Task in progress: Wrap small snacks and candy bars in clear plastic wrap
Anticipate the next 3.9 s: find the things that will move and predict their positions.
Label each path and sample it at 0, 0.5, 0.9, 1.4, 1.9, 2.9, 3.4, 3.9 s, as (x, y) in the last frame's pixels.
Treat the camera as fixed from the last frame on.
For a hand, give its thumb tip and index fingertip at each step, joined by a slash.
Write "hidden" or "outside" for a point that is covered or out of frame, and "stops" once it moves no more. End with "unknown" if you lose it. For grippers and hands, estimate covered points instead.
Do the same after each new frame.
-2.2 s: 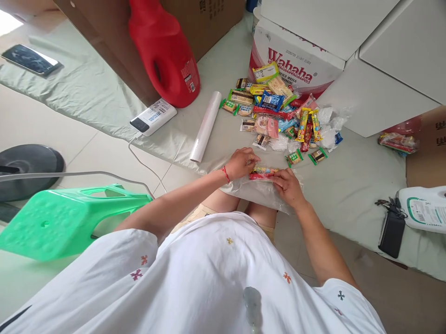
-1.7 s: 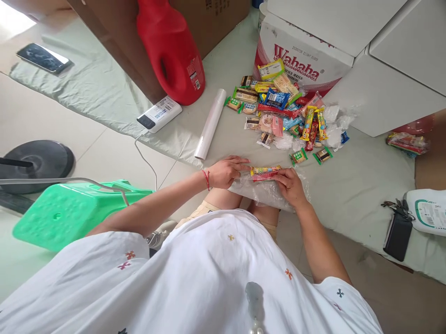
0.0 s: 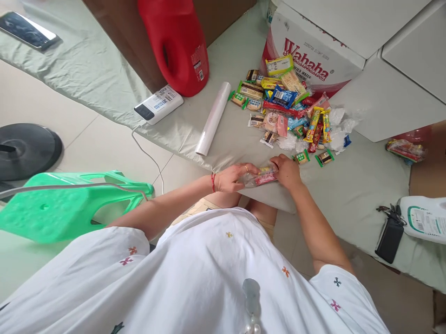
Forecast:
bunch of red, yellow and green snack bars: (265, 175) (268, 175) (261, 177) (263, 176) (272, 176) (282, 178) (275, 171) (278, 174)
clear plastic wrap sheet: (263, 178) (261, 177) (261, 177) (270, 175) (280, 177) (284, 179) (277, 172) (279, 174)
left hand: (249, 187)/(261, 178) (244, 165)/(242, 166) (245, 171)/(251, 168) (243, 172)/(243, 174) (267, 176)/(270, 175) (267, 179)/(273, 177) (267, 177)/(270, 179) (270, 177)/(276, 174)
right hand: (273, 163)/(270, 163) (275, 165)/(274, 163) (272, 174)/(264, 168) (262, 179)/(256, 175) (278, 179)/(275, 170) (300, 172)/(301, 176) (269, 181)/(270, 170) (257, 196)/(262, 179)

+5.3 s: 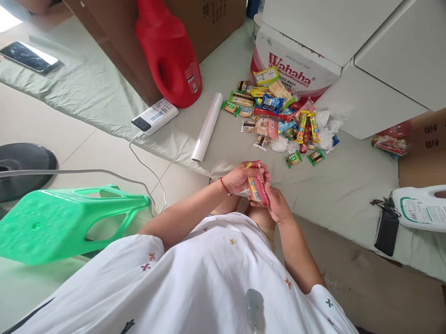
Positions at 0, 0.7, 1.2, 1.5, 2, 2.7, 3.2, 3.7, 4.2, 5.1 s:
bunch of red, yellow and green snack bars: (257, 186) (252, 181) (264, 176) (260, 175) (283, 179) (290, 180) (294, 184) (275, 182) (273, 184) (273, 180)
clear plastic wrap sheet: (256, 187) (252, 181) (264, 175) (260, 175) (283, 177) (290, 180) (292, 183) (275, 183) (273, 184) (273, 180)
left hand: (266, 171)/(266, 171) (258, 167)/(258, 156) (259, 155)/(261, 153) (275, 167)/(267, 154) (260, 150)/(268, 153) (288, 181)/(291, 178) (282, 175)/(283, 169) (277, 181)/(278, 175) (274, 172)/(279, 177) (268, 172)/(265, 166)
right hand: (265, 182)/(254, 186) (254, 188)/(255, 179) (262, 183)/(258, 184) (263, 183)/(259, 180) (283, 188)/(276, 185) (282, 186)/(279, 177) (300, 184)/(286, 186) (267, 191)/(274, 177) (284, 192)/(279, 180) (291, 179)/(287, 180)

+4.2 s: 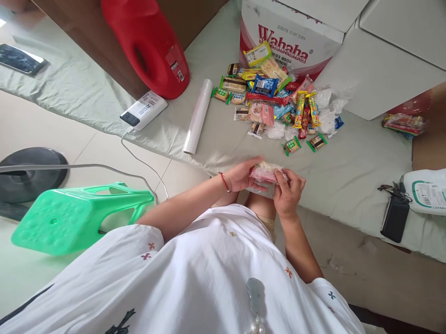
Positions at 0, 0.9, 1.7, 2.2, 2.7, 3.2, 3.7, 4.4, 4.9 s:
bunch of red, yellow and green snack bars: (268, 173) (269, 170) (266, 162) (276, 159) (269, 158) (266, 156) (280, 155) (277, 141) (277, 141)
clear plastic wrap sheet: (268, 173) (269, 170) (270, 163) (279, 164) (268, 175) (265, 174) (264, 170) (261, 175) hidden
left hand: (266, 160)/(273, 165) (262, 161)/(259, 156) (249, 152)/(251, 153) (263, 172)/(275, 155) (243, 174)/(248, 177) (241, 174)/(247, 175) (234, 159)/(235, 164) (264, 158)/(264, 154) (229, 149)/(230, 148)
right hand: (280, 181)/(274, 169) (287, 168)/(283, 169) (292, 167)/(289, 163) (286, 170)/(289, 155) (271, 193)/(270, 192) (266, 164)/(270, 149) (283, 163)/(279, 152) (256, 168)/(253, 171) (338, 104)/(336, 106)

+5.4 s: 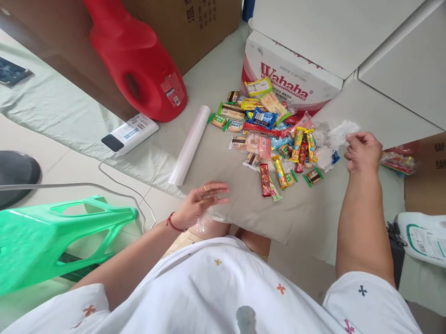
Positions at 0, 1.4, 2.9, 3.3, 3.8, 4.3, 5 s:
clear plastic wrap sheet: (342, 133) (248, 231) (268, 239) (253, 248) (246, 263) (225, 277) (254, 294)
left hand: (221, 197)/(227, 183) (240, 205)/(236, 207) (250, 208)/(243, 209) (249, 208)/(240, 212) (240, 220)/(235, 221) (226, 222)/(217, 217) (264, 245)/(255, 237)
right hand: (341, 137)/(352, 139) (286, 212)/(287, 212) (301, 229)/(301, 227) (264, 236)/(275, 225) (282, 227)/(278, 222) (276, 230)/(276, 227) (289, 243)/(279, 227)

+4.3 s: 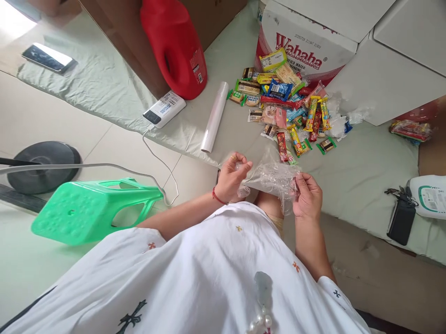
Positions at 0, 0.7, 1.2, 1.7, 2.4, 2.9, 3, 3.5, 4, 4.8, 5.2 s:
bunch of red, yellow and green snack bars: (289, 145) (289, 145) (289, 145) (289, 145) (289, 145) (289, 145) (289, 145) (289, 145) (286, 140) (306, 127) (300, 166)
clear plastic wrap sheet: (270, 177) (284, 186) (279, 183) (275, 177) (285, 179) (285, 183) (286, 183) (276, 181) (277, 180) (283, 178) (275, 176)
left hand: (258, 164)/(247, 166) (290, 179)/(279, 181) (253, 178)/(244, 179) (247, 150)/(243, 144) (268, 196)/(271, 177) (264, 196)/(276, 174) (261, 195)/(275, 176) (268, 182)/(271, 171) (266, 182)/(274, 166) (272, 176)/(273, 158) (271, 170)/(277, 150)
right hand: (297, 174)/(296, 177) (309, 184)/(298, 178) (315, 175)/(313, 179) (316, 178)/(318, 180) (325, 164)/(327, 166) (304, 192)/(326, 183) (314, 199)/(332, 191) (294, 153)/(296, 153) (281, 149)/(290, 146) (302, 133)/(312, 131) (289, 165)/(297, 166)

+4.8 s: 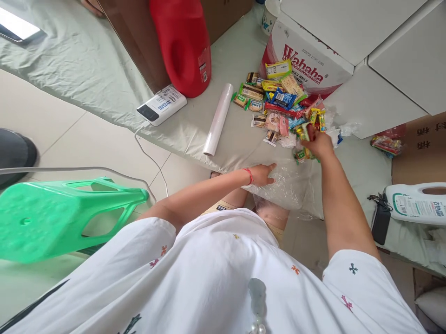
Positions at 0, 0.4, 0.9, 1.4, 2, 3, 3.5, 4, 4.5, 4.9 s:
bunch of red, yellow and green snack bars: (305, 136) (301, 173) (290, 178) (294, 181) (294, 181) (295, 182) (295, 185) (295, 183) (286, 182) (286, 182)
clear plastic wrap sheet: (285, 185) (276, 182) (269, 179) (274, 178) (277, 175) (267, 180) (270, 186) (268, 186) (262, 182) (261, 183)
left hand: (275, 182)/(275, 164) (273, 176)/(278, 156) (281, 159)/(283, 152) (249, 160)/(265, 161) (278, 130)/(283, 132) (285, 170)/(283, 173) (288, 172)/(298, 169) (291, 171)/(295, 171) (279, 174)/(285, 171) (278, 177)/(286, 171)
right hand: (303, 142)/(312, 140) (293, 172)/(299, 174) (288, 181)/(295, 175) (261, 203)/(253, 197) (313, 190)/(318, 190) (301, 203)/(296, 196) (291, 209)/(290, 199) (295, 189)/(297, 186) (287, 195)/(294, 181) (286, 190)/(294, 178)

